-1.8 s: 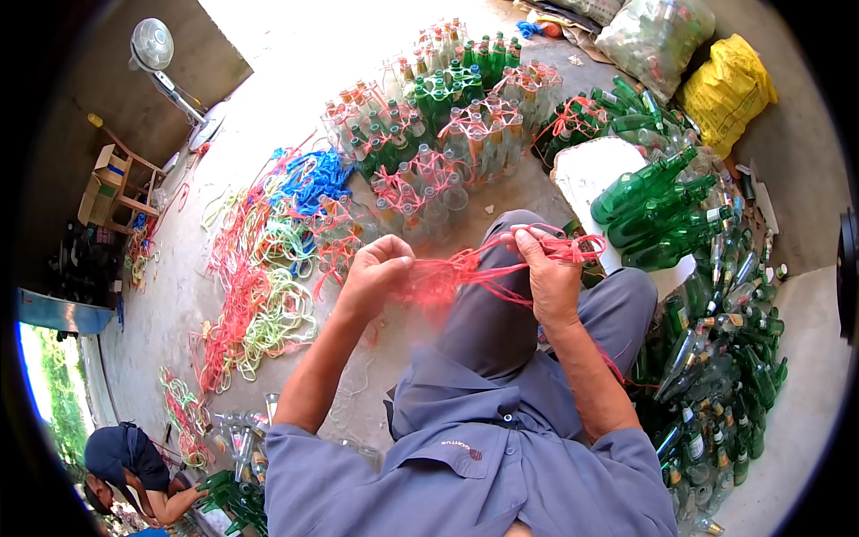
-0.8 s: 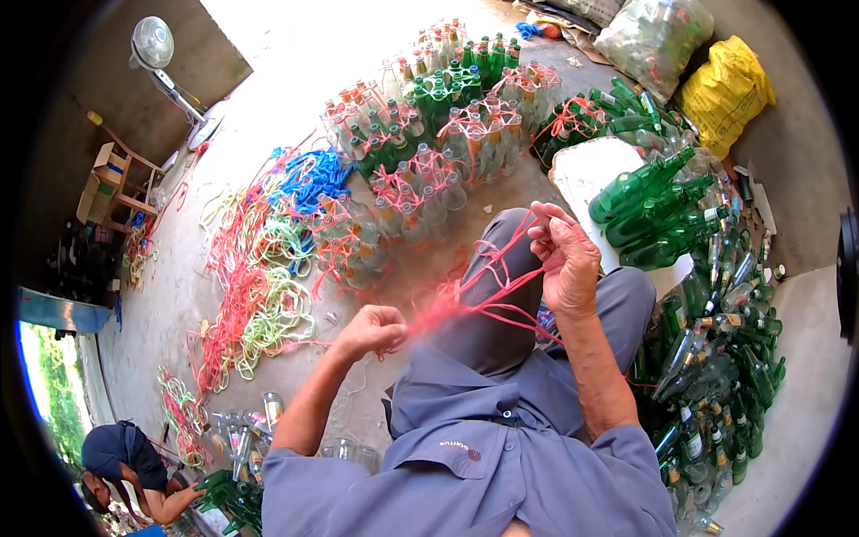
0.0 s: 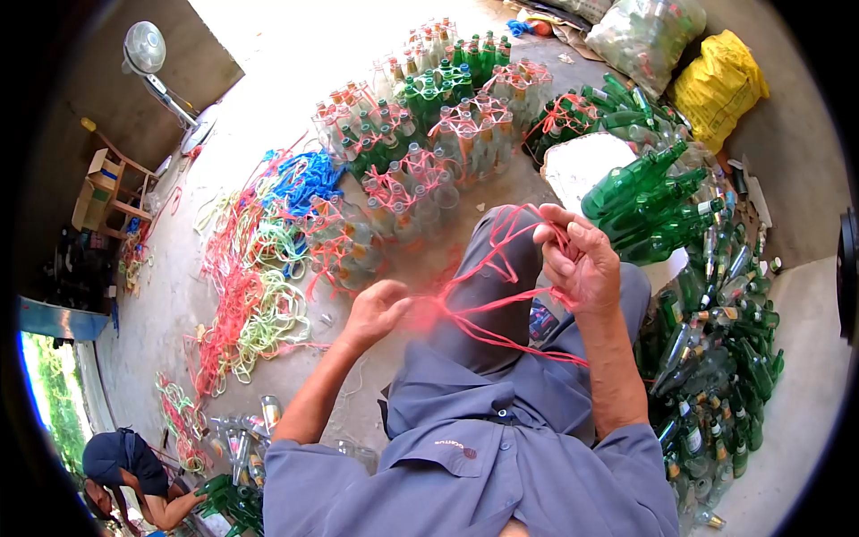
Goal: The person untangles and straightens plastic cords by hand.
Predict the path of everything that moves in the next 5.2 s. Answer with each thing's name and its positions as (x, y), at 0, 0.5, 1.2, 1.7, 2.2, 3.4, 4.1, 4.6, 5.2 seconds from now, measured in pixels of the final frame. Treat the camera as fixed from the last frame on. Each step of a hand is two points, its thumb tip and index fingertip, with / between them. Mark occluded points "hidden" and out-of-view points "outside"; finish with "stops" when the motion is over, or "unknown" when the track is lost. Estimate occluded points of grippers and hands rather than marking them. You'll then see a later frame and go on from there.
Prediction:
tangled red plastic cord: (450, 306) (472, 303) (454, 293) (442, 296) (427, 295) (434, 288) (433, 275) (423, 271) (408, 262)
left hand: (407, 302)/(403, 293) (468, 276)/(474, 272) (385, 256)/(387, 258) (387, 244)/(396, 250) (345, 203)/(383, 214) (374, 250)/(371, 236) (336, 230)/(337, 233) (302, 209)/(319, 218) (279, 197)/(288, 201)
right hand: (579, 226)/(549, 206) (572, 234)/(551, 213) (584, 235)/(563, 211) (619, 228)/(583, 199) (623, 230)/(586, 202) (649, 238)/(616, 211) (660, 236)/(634, 211) (668, 243)/(638, 217) (667, 248)/(639, 226)

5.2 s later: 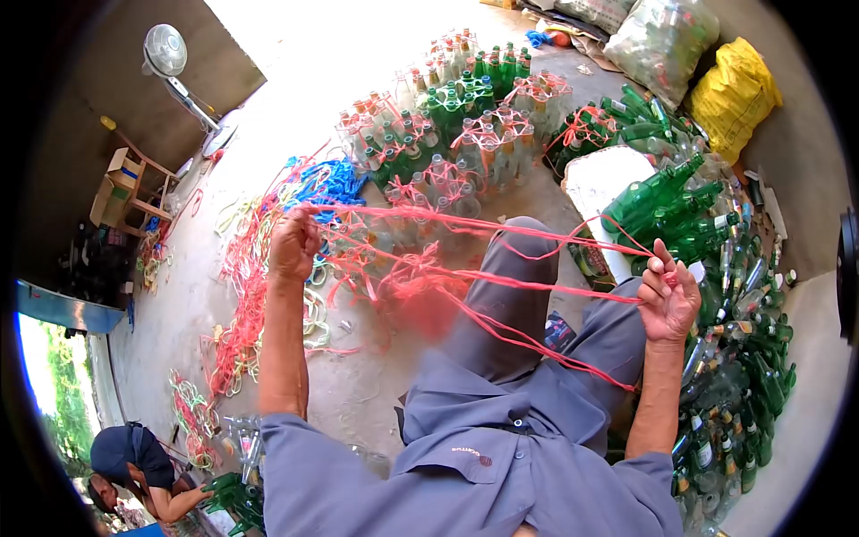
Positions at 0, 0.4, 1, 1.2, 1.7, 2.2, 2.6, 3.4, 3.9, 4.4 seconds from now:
tangled red plastic cord: (432, 273) (429, 280) (427, 265) (428, 263) (442, 281) (450, 257) (456, 256) (495, 275) (504, 276) (495, 267)
left hand: (305, 205)/(314, 209) (306, 191)/(316, 200) (297, 202)/(300, 205) (288, 187)/(290, 189) (331, 178)/(332, 182) (334, 156)/(340, 162) (339, 150)/(344, 154) (463, 184)/(464, 190) (489, 185)/(488, 191) (475, 195)/(481, 195)
right hand: (683, 263)/(656, 241) (667, 264)/(641, 243) (697, 267)/(672, 242) (700, 269)/(676, 244) (698, 273)/(679, 253) (668, 287)/(654, 273) (680, 287)/(669, 274) (689, 321)/(695, 316) (524, 213)/(525, 172) (508, 195)/(495, 205)

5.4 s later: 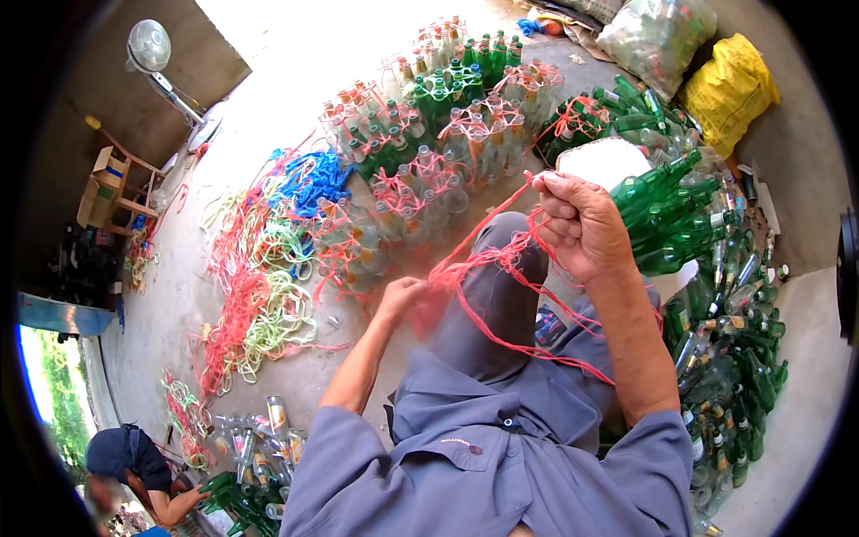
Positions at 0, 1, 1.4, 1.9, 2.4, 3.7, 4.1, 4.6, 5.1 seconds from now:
tangled red plastic cord: (486, 263) (509, 298) (508, 276) (500, 285) (494, 287) (511, 278) (508, 278) (513, 279) (520, 292)
left hand: (424, 287)/(425, 288) (344, 357)/(344, 358) (383, 301)/(376, 287) (451, 220)/(463, 234) (365, 145)/(381, 163) (359, 147)/(372, 150) (386, 177)/(386, 173) (500, 283)/(489, 272) (502, 289)/(501, 285)
right hand: (557, 177)/(540, 183) (644, 169)/(636, 181) (554, 177)/(541, 189) (523, 213)/(516, 196) (512, 306)/(523, 293) (575, 300)/(574, 298) (581, 297)/(579, 297) (571, 303)/(571, 301) (533, 300)/(541, 276)

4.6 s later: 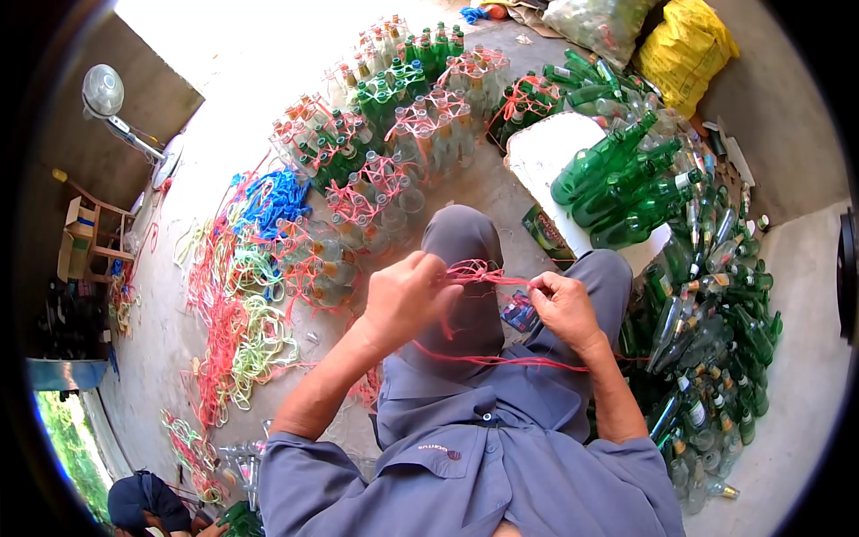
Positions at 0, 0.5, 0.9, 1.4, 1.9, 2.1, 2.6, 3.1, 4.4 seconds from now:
tangled red plastic cord: (466, 275) (473, 288) (462, 287) (454, 293) (438, 295) (432, 298) (431, 298) (439, 296) (452, 285)
left hand: (451, 281)/(438, 272) (454, 287)/(452, 283) (436, 262)/(435, 260) (432, 253)/(433, 251) (447, 252)/(449, 247) (453, 255)/(457, 254) (447, 262)/(451, 258) (451, 258)/(454, 254) (430, 294)/(432, 295)
right hand: (532, 290)/(533, 288) (487, 294)/(492, 268) (495, 283)/(489, 282) (505, 279)/(501, 275) (451, 297)/(461, 276) (440, 284)/(444, 278) (459, 288)/(461, 260) (461, 287)/(458, 293) (533, 193)/(525, 195)

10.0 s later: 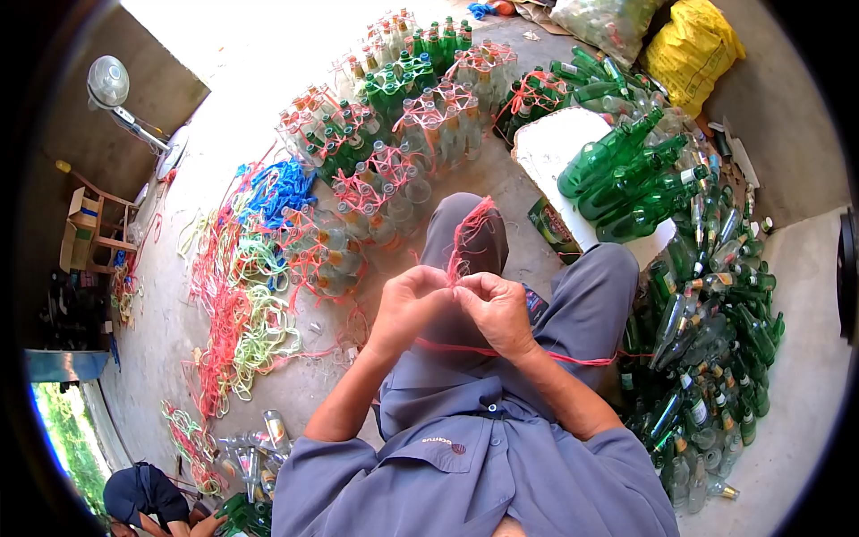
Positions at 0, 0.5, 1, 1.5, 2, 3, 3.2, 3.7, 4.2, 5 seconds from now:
left hand: (451, 293)/(448, 286) (444, 290)/(444, 285) (438, 287)/(439, 285) (441, 293)/(443, 287) (441, 294)/(444, 290) (439, 294)/(439, 290) (437, 291)/(437, 289) (438, 293)/(436, 291) (431, 286)/(431, 285) (442, 290)/(440, 289)
right hand: (459, 289)/(457, 286) (461, 288)/(461, 290) (452, 295)/(448, 287) (454, 295)/(451, 297) (455, 293)/(453, 295) (463, 283)/(464, 287) (476, 275)/(480, 275) (456, 302)/(458, 291) (456, 313)/(459, 314) (449, 309)/(455, 304)

